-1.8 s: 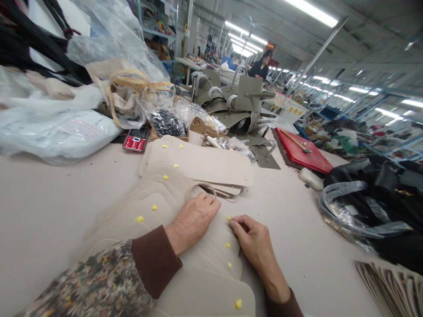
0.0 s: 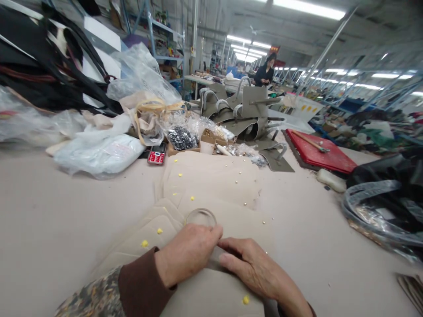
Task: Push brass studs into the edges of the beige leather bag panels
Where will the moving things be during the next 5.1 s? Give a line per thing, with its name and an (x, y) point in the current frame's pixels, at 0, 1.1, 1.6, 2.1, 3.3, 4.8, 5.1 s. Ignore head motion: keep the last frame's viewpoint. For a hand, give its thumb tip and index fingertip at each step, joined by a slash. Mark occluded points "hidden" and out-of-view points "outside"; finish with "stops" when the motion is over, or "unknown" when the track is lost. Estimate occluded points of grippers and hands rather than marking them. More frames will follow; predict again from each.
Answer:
thin roll of yellow tape: (200, 221) (200, 219) (201, 219) (202, 223) (207, 244) (72, 217) (72, 217)
stack of beige panels with yellow tape at both ends: (182, 284) (154, 232) (154, 232) (154, 232) outside outside outside
stack of beige panels with exposed brass studs: (215, 195) (211, 190) (211, 189) (212, 192) (210, 236) stops
left hand: (210, 247)/(216, 248) (207, 239)/(213, 240) (208, 236)/(213, 238) (208, 240)/(213, 242) (224, 283)/(229, 283) outside outside
right hand: (222, 258)/(214, 262) (208, 176)/(210, 163) (213, 166)/(216, 164) (214, 167)/(220, 163) outside/(212, 293) outside unknown

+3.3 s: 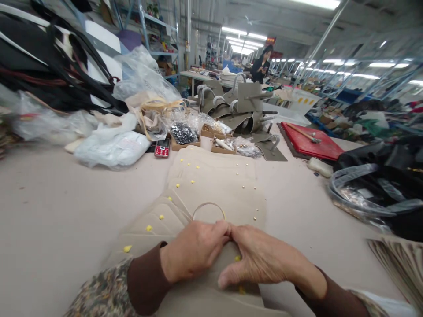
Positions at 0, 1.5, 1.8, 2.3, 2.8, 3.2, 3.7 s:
thin roll of yellow tape: (208, 217) (94, 202) stops
stack of beige panels with yellow tape at both ends: (185, 269) (135, 301) (177, 271) (204, 275) (213, 306) (210, 289) (200, 287)
left hand: (223, 238)/(227, 239) outside/(50, 294) outside/(13, 272) outside/(96, 255) outside/(216, 290) (202, 308)/(210, 292) (190, 308)/(221, 279)
right hand: (220, 287)/(214, 245) outside outside outside/(231, 280) outside outside (330, 316)/(309, 268)

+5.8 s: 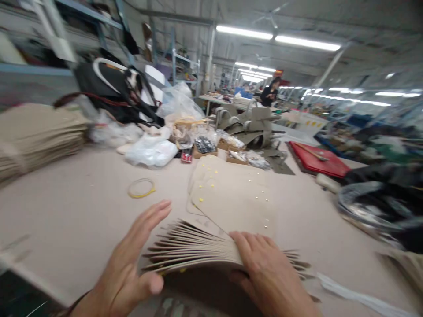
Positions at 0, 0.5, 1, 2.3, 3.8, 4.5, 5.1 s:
stack of beige panels with yellow tape at both ends: (218, 257) (341, 288) outside outside outside outside outside

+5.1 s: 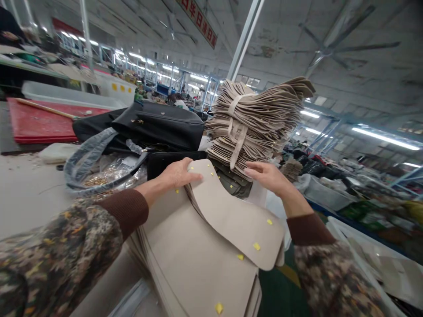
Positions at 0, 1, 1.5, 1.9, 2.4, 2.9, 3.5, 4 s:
left hand: (201, 176)/(193, 164) (200, 169)/(194, 160) (196, 170)/(197, 163) (197, 170)/(196, 164) (193, 168)/(197, 164) (196, 163)/(199, 165) (182, 159)/(182, 156) (230, 240)/(227, 250)
right hand: (243, 172)/(242, 165) (276, 213)/(266, 204) (272, 241)/(259, 232) (274, 238)/(257, 226) (285, 229)/(274, 211) (269, 236)/(254, 235) (298, 215)/(286, 208) (294, 213)/(273, 207)

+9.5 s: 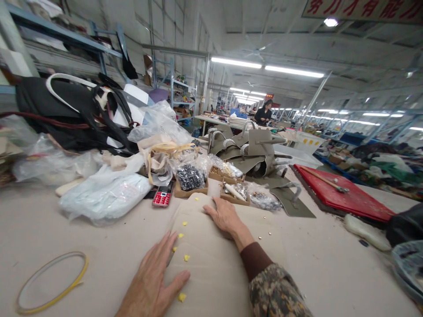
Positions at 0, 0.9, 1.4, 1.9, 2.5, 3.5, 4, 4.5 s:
thin roll of yellow tape: (52, 282) (52, 282) (52, 282) (52, 282) (52, 282) (52, 282) (55, 273) outside
stack of beige panels with exposed brass studs: (218, 255) (222, 259) (226, 275) (225, 283) (225, 302) outside outside outside
left hand: (179, 270)/(176, 236) (180, 268)/(176, 235) (183, 238)/(168, 215) (195, 228)/(183, 209) (188, 226)/(182, 208) (181, 302)/(180, 255) (63, 310)/(76, 290) unknown
right hand: (205, 206)/(212, 199) (209, 206)/(216, 204) (277, 216)/(276, 212) (274, 218)/(269, 210) (287, 225)/(281, 215) outside unknown

